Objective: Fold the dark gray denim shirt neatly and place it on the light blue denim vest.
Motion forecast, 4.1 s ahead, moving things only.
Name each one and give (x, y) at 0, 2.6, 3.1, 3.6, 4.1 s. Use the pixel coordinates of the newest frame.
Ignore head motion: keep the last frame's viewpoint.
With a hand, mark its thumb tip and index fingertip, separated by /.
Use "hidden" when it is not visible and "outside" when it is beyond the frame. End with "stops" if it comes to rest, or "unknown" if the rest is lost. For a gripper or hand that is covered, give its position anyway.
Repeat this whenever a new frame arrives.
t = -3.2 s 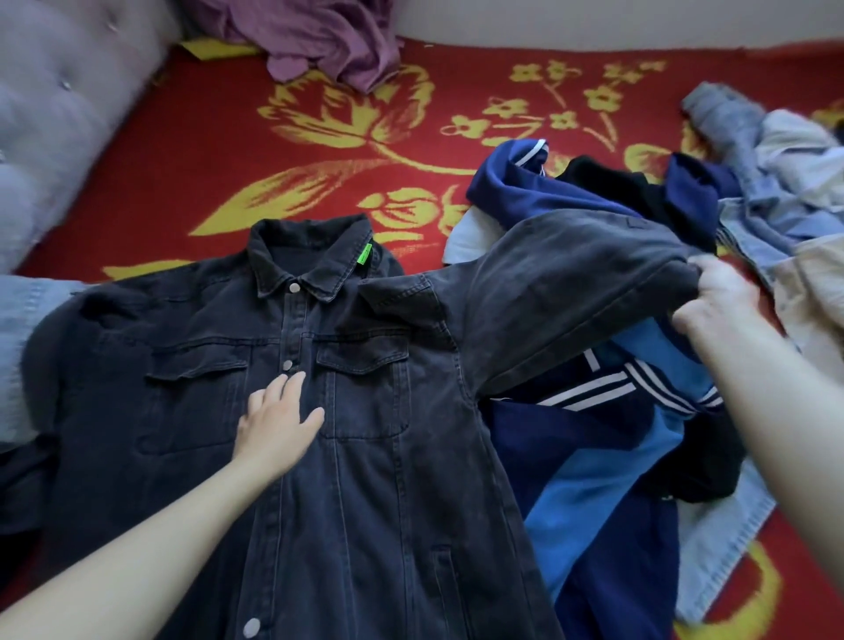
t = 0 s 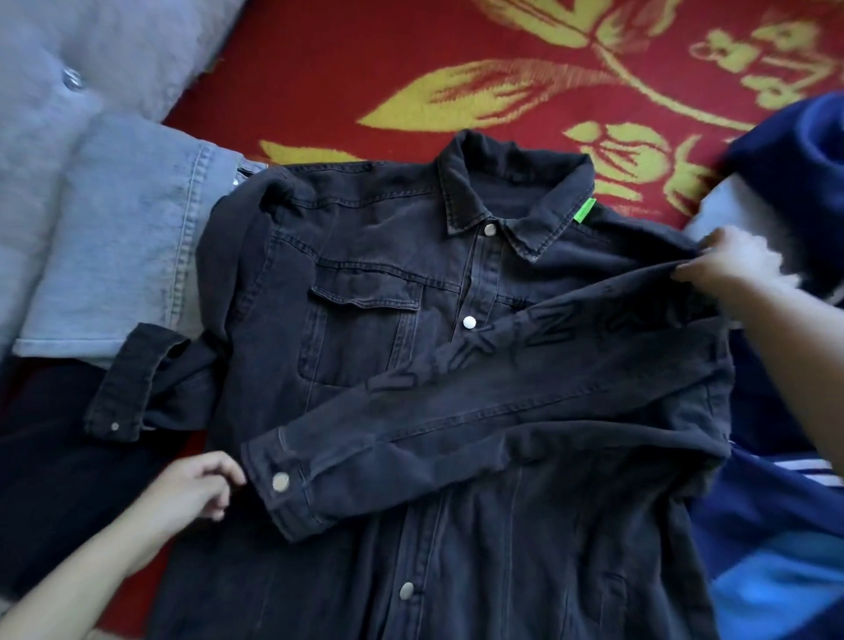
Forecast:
dark gray denim shirt: (455, 422) (448, 441) (442, 435) stops
left hand: (209, 502)/(231, 495) (103, 610)/(164, 468) (249, 418)/(241, 367) (283, 406)/(295, 354) (301, 401)/(328, 378)
right hand: (673, 268)/(701, 251) (521, 468)/(483, 457) (523, 451)/(543, 435) (623, 608)/(600, 577) (511, 579)/(539, 561)

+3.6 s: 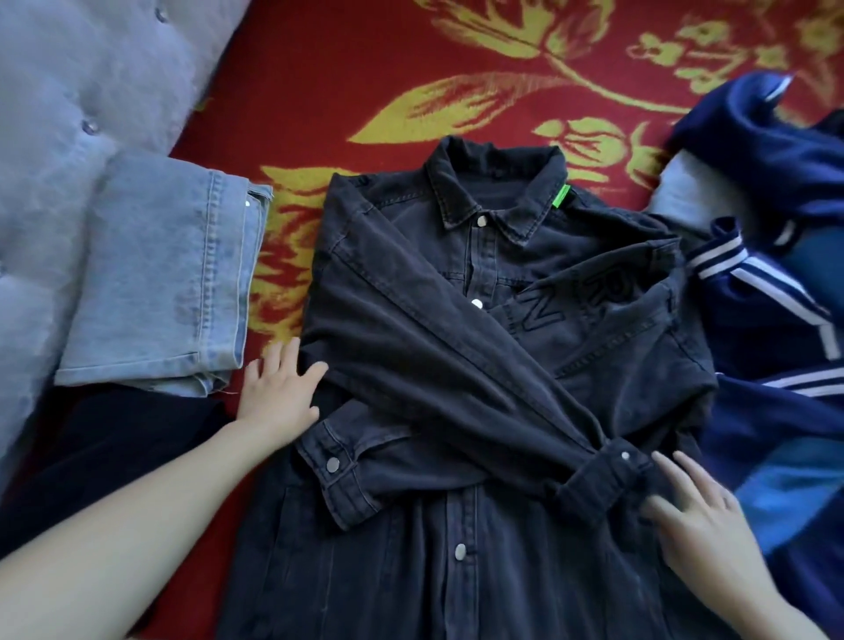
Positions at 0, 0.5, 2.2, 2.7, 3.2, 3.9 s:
dark gray denim shirt: (472, 402) (471, 401) hidden (487, 390) (493, 410) (495, 435)
left hand: (320, 399)/(323, 351) (337, 391)/(356, 369) unknown
right hand: (656, 523)/(631, 504) (552, 523)/(574, 505) unknown

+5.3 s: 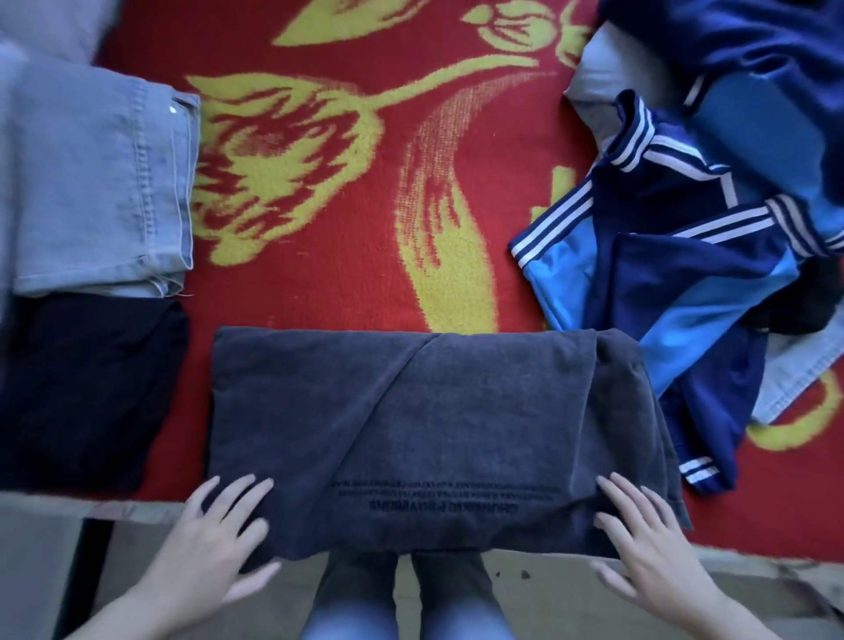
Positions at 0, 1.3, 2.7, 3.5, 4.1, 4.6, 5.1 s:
dark gray denim shirt: (442, 442) (435, 453) (292, 450) (282, 433) (245, 436) (90, 342) (232, 307)
left hand: (282, 534)/(255, 527) (388, 469)/(386, 430) (229, 599)/(264, 522) (215, 505)/(262, 479) (93, 496)/(170, 437) outside (269, 433)/(231, 338)
right hand: (582, 533)/(595, 512) (601, 484)/(605, 398) outside/(325, 519) (359, 514)/(328, 498) (417, 452)/(328, 416) (278, 295)/(149, 265) (391, 276)/(343, 244)

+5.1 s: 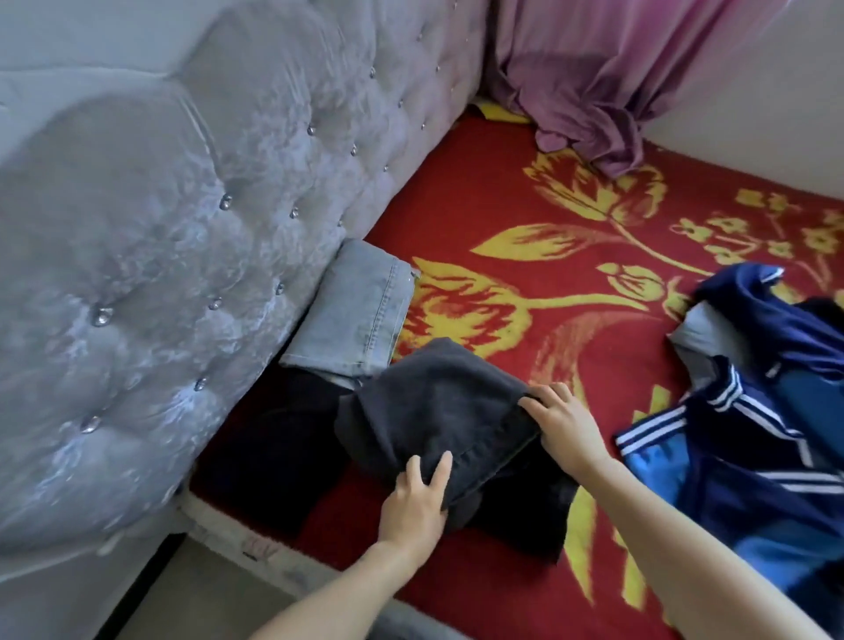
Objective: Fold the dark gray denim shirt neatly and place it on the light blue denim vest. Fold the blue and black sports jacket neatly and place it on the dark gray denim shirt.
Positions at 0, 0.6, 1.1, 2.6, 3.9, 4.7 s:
dark gray denim shirt: (448, 429) (493, 452) (508, 447) (407, 249) (382, 288) (374, 290)
left hand: (449, 528)/(445, 450) (439, 489)/(439, 439) (405, 498)/(457, 448) (392, 335)/(401, 283) (376, 332)/(385, 304) outside/(820, 567)
right hand: (558, 444)/(530, 412) (458, 556)/(481, 492) (521, 528)/(508, 471) (484, 243)/(467, 227) (489, 394)/(498, 374) outside

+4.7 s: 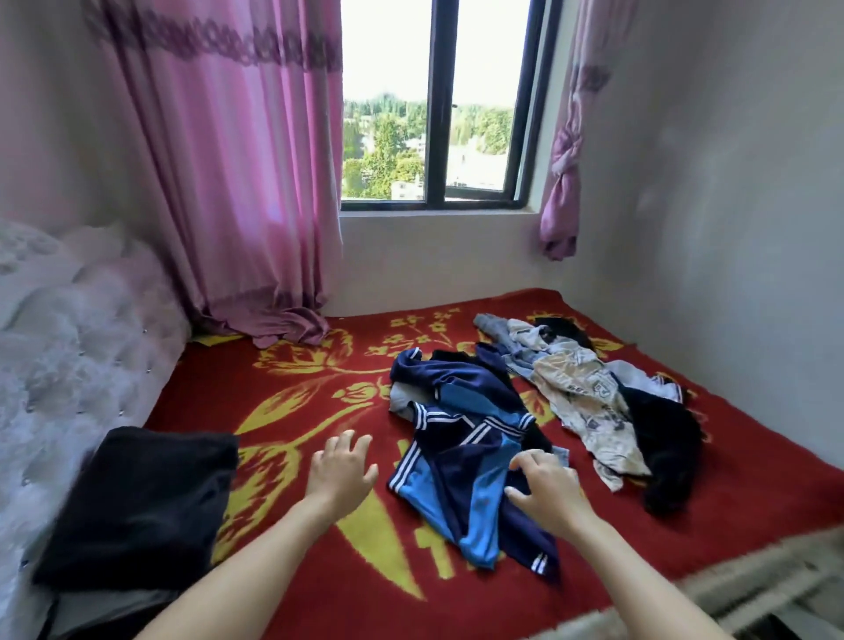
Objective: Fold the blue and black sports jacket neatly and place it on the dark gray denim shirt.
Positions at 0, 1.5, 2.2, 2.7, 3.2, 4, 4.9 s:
blue and black sports jacket: (459, 442) (459, 442) (459, 442) (464, 435) (483, 411) (476, 391) (425, 405)
left hand: (379, 459)/(369, 428) (433, 414)/(416, 408) (407, 467)/(389, 471) (404, 461)/(389, 466) (472, 395)/(441, 375) (449, 330)/(411, 305) (421, 255)/(419, 259)
right hand: (502, 481)/(506, 458) (501, 407)/(497, 397) (467, 405)/(462, 382) (483, 404)/(479, 405) (494, 345)/(492, 340) (449, 298)/(455, 287) (436, 374)/(446, 367)

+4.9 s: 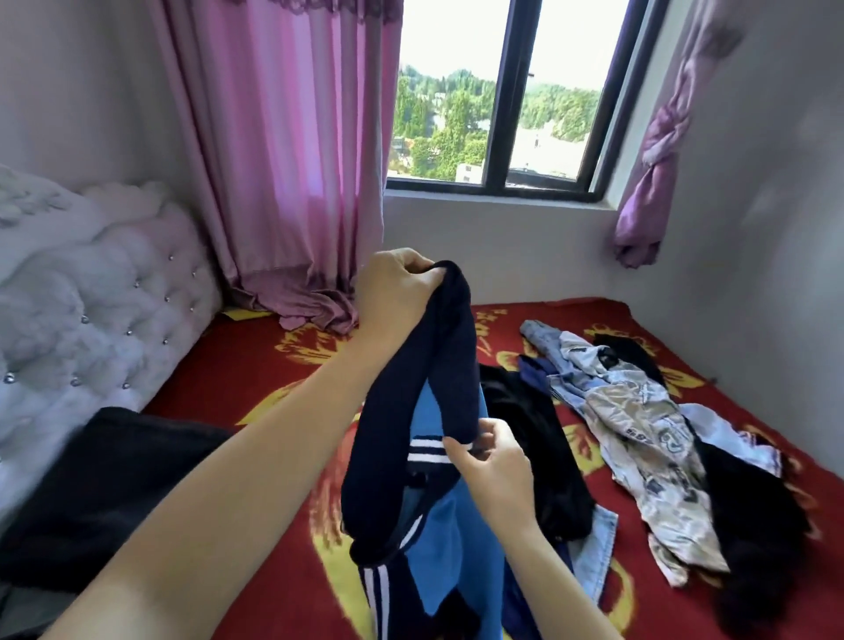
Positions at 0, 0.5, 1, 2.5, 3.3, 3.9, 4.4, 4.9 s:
blue and black sports jacket: (422, 475) (387, 387) (397, 470) (321, 374) (364, 508) (335, 515) (335, 528) (345, 513)
left hand: (442, 261)/(438, 266) (240, 256)/(261, 225) (372, 344)/(375, 334) (54, 78)/(46, 50) (257, 378)/(257, 380) (286, 595)/(258, 559) outside outside
right hand: (442, 437)/(458, 430) (457, 199)/(470, 189) (378, 325)/(386, 312) (542, 136)/(526, 126) (435, 364)/(430, 368) (434, 518)/(445, 496) (458, 587)/(491, 579) (545, 446)/(563, 434)

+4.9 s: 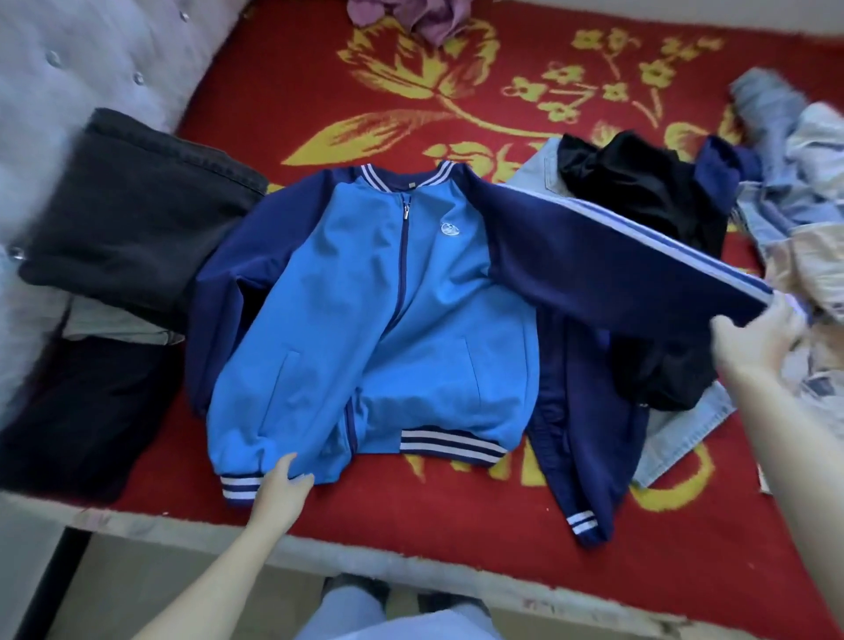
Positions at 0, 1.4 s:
blue and black sports jacket: (382, 323) (383, 389)
left hand: (308, 475)/(292, 452) (206, 504)/(209, 494)
right hand: (710, 324)/(751, 310) (620, 580)/(630, 570)

